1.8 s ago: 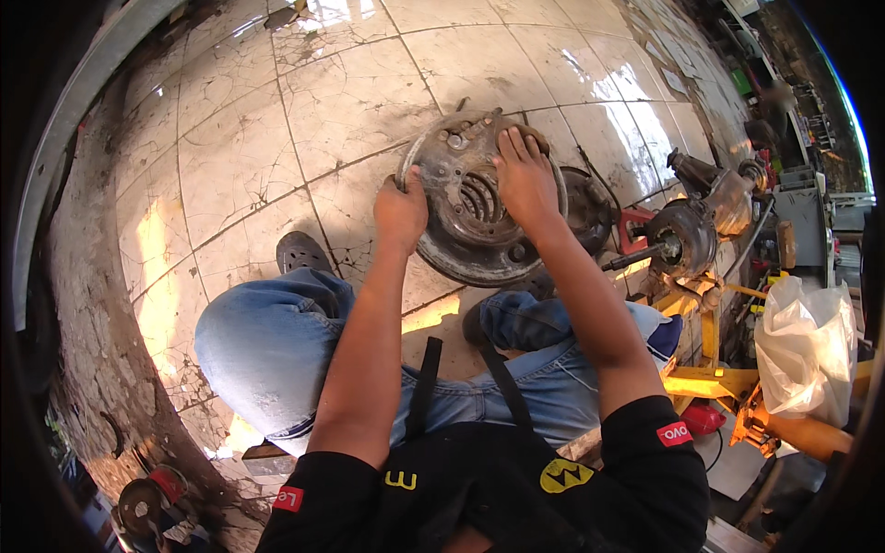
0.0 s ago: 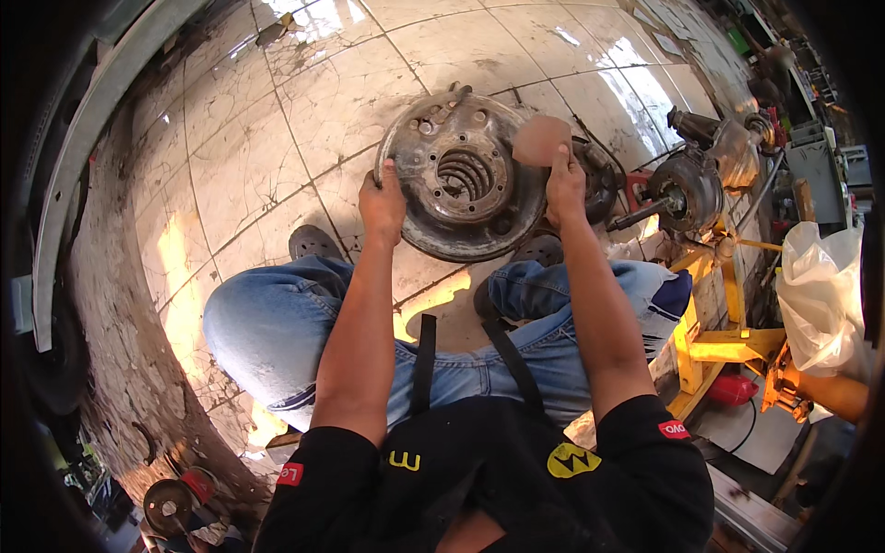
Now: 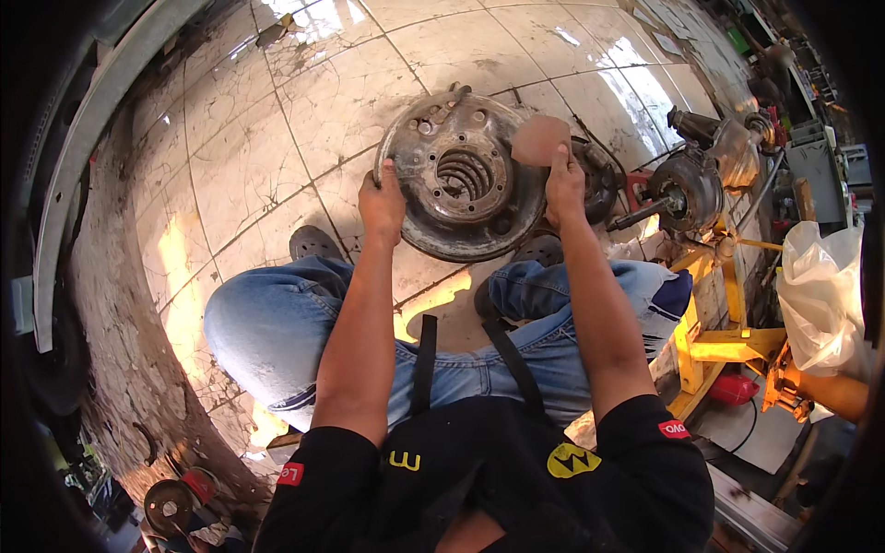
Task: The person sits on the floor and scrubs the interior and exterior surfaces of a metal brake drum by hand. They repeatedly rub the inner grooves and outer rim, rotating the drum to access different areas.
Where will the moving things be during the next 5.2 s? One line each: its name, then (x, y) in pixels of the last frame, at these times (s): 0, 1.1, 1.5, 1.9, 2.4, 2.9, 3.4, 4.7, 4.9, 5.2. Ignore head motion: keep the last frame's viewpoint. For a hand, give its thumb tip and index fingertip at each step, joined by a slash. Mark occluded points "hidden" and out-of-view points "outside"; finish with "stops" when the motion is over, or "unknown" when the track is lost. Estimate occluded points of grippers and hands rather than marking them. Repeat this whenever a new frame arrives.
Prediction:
brown sandpaper piece: (541, 141) (466, 116) (473, 114) (497, 99) (489, 106) (492, 100) (482, 115) (483, 123) (480, 119) (480, 127)
right hand: (562, 145)/(554, 148) (461, 139)/(466, 105) (466, 144)/(469, 116) (497, 119)/(493, 92) (496, 129)/(481, 103) (480, 117)/(478, 92) (453, 146)/(470, 116) (447, 155)/(463, 125) (446, 148)/(461, 118) (449, 164)/(466, 127)

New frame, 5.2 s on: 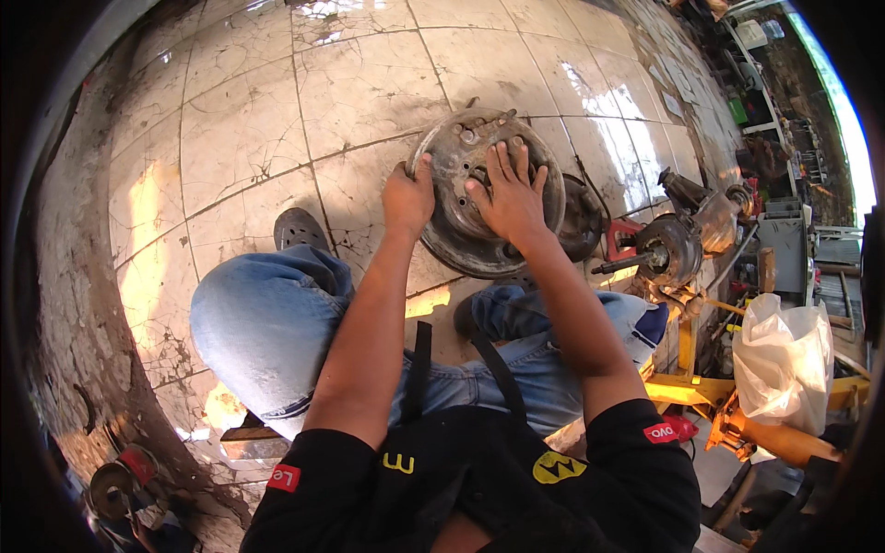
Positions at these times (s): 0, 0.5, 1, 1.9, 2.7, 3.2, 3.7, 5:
brown sandpaper piece: (509, 153) (512, 172) (510, 175) (527, 197) (529, 184) (506, 173) (504, 197) (527, 183)
left hand: (426, 153)/(413, 171) (426, 153)/(414, 170) (426, 151)/(413, 168) (419, 155)/(389, 156) (511, 203)/(493, 157) (497, 178)/(487, 170) (506, 191)/(497, 182) (474, 192)/(494, 175)
right hand: (471, 182)/(493, 148) (503, 193)/(511, 174) (506, 206)/(515, 182) (546, 191)/(534, 177) (551, 187)/(543, 177) (531, 190)/(542, 168) (531, 194)/(532, 183) (519, 191)/(528, 172)

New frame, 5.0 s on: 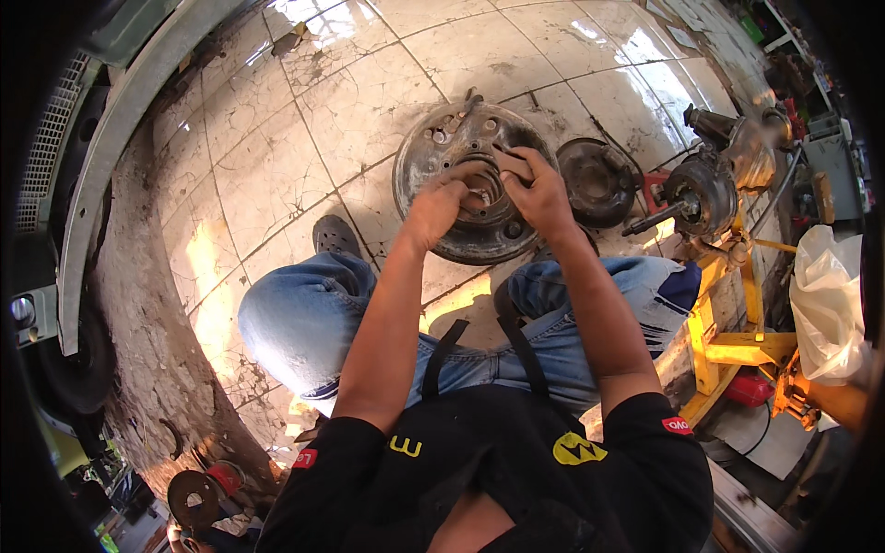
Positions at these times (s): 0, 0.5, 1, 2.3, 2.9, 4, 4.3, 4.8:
brown sandpaper piece: (510, 163) (496, 143) (494, 133) (492, 134) (502, 141) (490, 129) (488, 137) (490, 138)
left hand: (459, 186)/(478, 164) (414, 139)/(404, 140) (438, 153)/(423, 146) stops
right hand: (503, 173)/(510, 152) (494, 156)/(498, 136) (491, 142)/(493, 131) (490, 146)/(490, 137) (497, 149)/(494, 137) (489, 138)/(493, 124) (484, 149)/(490, 131) (492, 162)/(489, 137)

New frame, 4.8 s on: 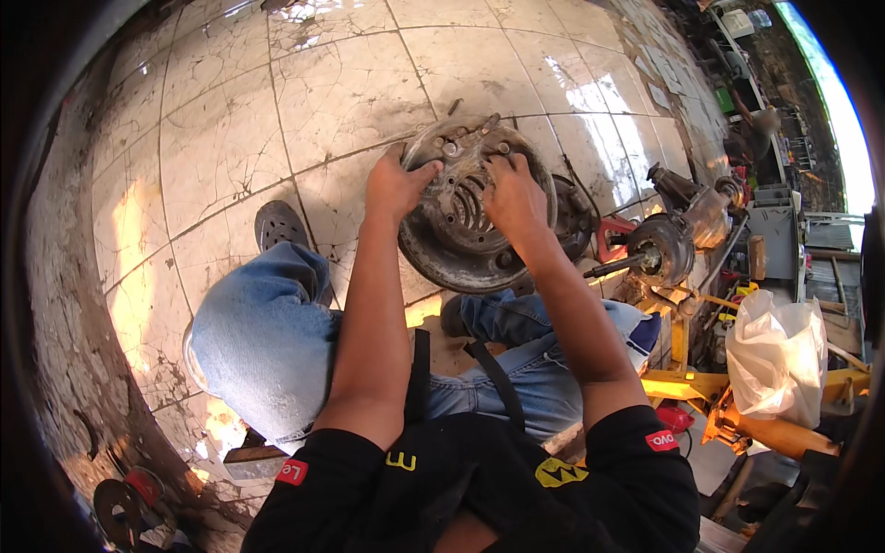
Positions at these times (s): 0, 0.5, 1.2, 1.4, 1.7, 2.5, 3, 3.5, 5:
brown sandpaper piece: (495, 162) (485, 153) (482, 161) (484, 151) (479, 150) (475, 155) (476, 151) (472, 154) (482, 173)
left hand: (440, 165)/(410, 149) (438, 165)/(409, 151) (441, 169)/(411, 151) (443, 170)/(413, 152) (436, 167)/(409, 155) (435, 168)/(407, 157) (436, 168)/(408, 158) (438, 171)/(409, 160) (409, 159)/(379, 157)
right hand: (491, 187)/(493, 160) (486, 186)/(485, 150) (485, 192)/(482, 159) (486, 187)/(482, 152) (479, 185)/(476, 150) (486, 191)/(478, 160) (483, 183)/(476, 151) (475, 194)/(474, 151) (483, 221)/(482, 173)

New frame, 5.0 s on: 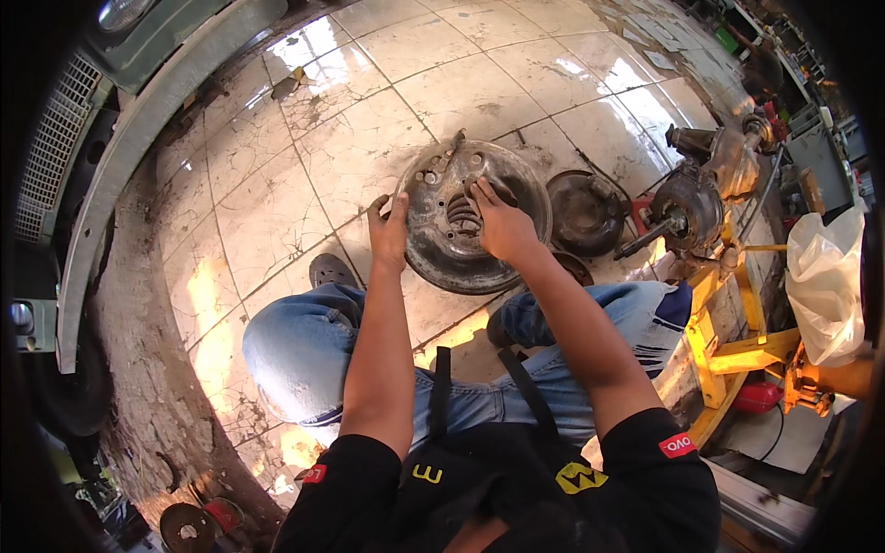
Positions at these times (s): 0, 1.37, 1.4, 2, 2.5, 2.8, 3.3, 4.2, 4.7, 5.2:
brown sandpaper piece: (476, 187) (462, 167) (463, 167) (489, 183) (473, 171) (479, 173) (478, 164) (481, 172) (475, 163) (477, 176)
left hand: (408, 193)/(391, 199) (396, 213)/(374, 208) (398, 211)/(375, 205) (413, 199)/(399, 189) (407, 194)/(392, 187) (410, 193)/(392, 187) (411, 195)/(393, 188) (415, 200)/(392, 194) stops
right hand: (489, 229)/(478, 187) (477, 201)/(462, 168) (477, 199)/(463, 167) (507, 216)/(485, 179) (483, 208)/(476, 171) (474, 193)/(478, 172) (472, 186)/(477, 167) (473, 190)/(476, 174) (469, 184)/(474, 167) (473, 190)/(476, 177)

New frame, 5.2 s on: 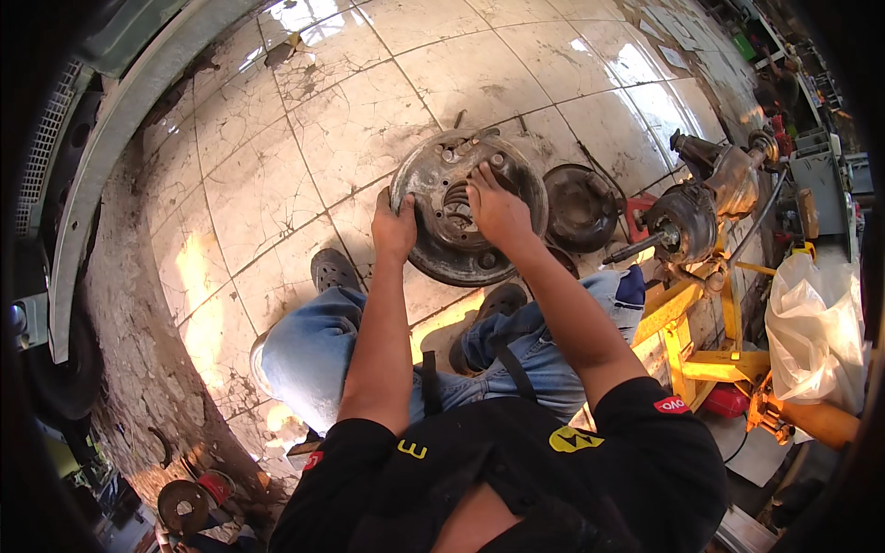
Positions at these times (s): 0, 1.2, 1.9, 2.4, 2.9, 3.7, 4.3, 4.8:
brown sandpaper piece: (477, 173) (486, 174) (482, 166) (478, 159) (482, 154) (478, 157) (479, 166) (486, 174)
right hand: (471, 188)/(475, 172) (486, 193)/(483, 176) (488, 192)/(484, 173) (473, 177)/(477, 158) (471, 175)/(480, 155) (469, 180)/(473, 162) (473, 184)/(481, 165) (484, 193)/(486, 174)

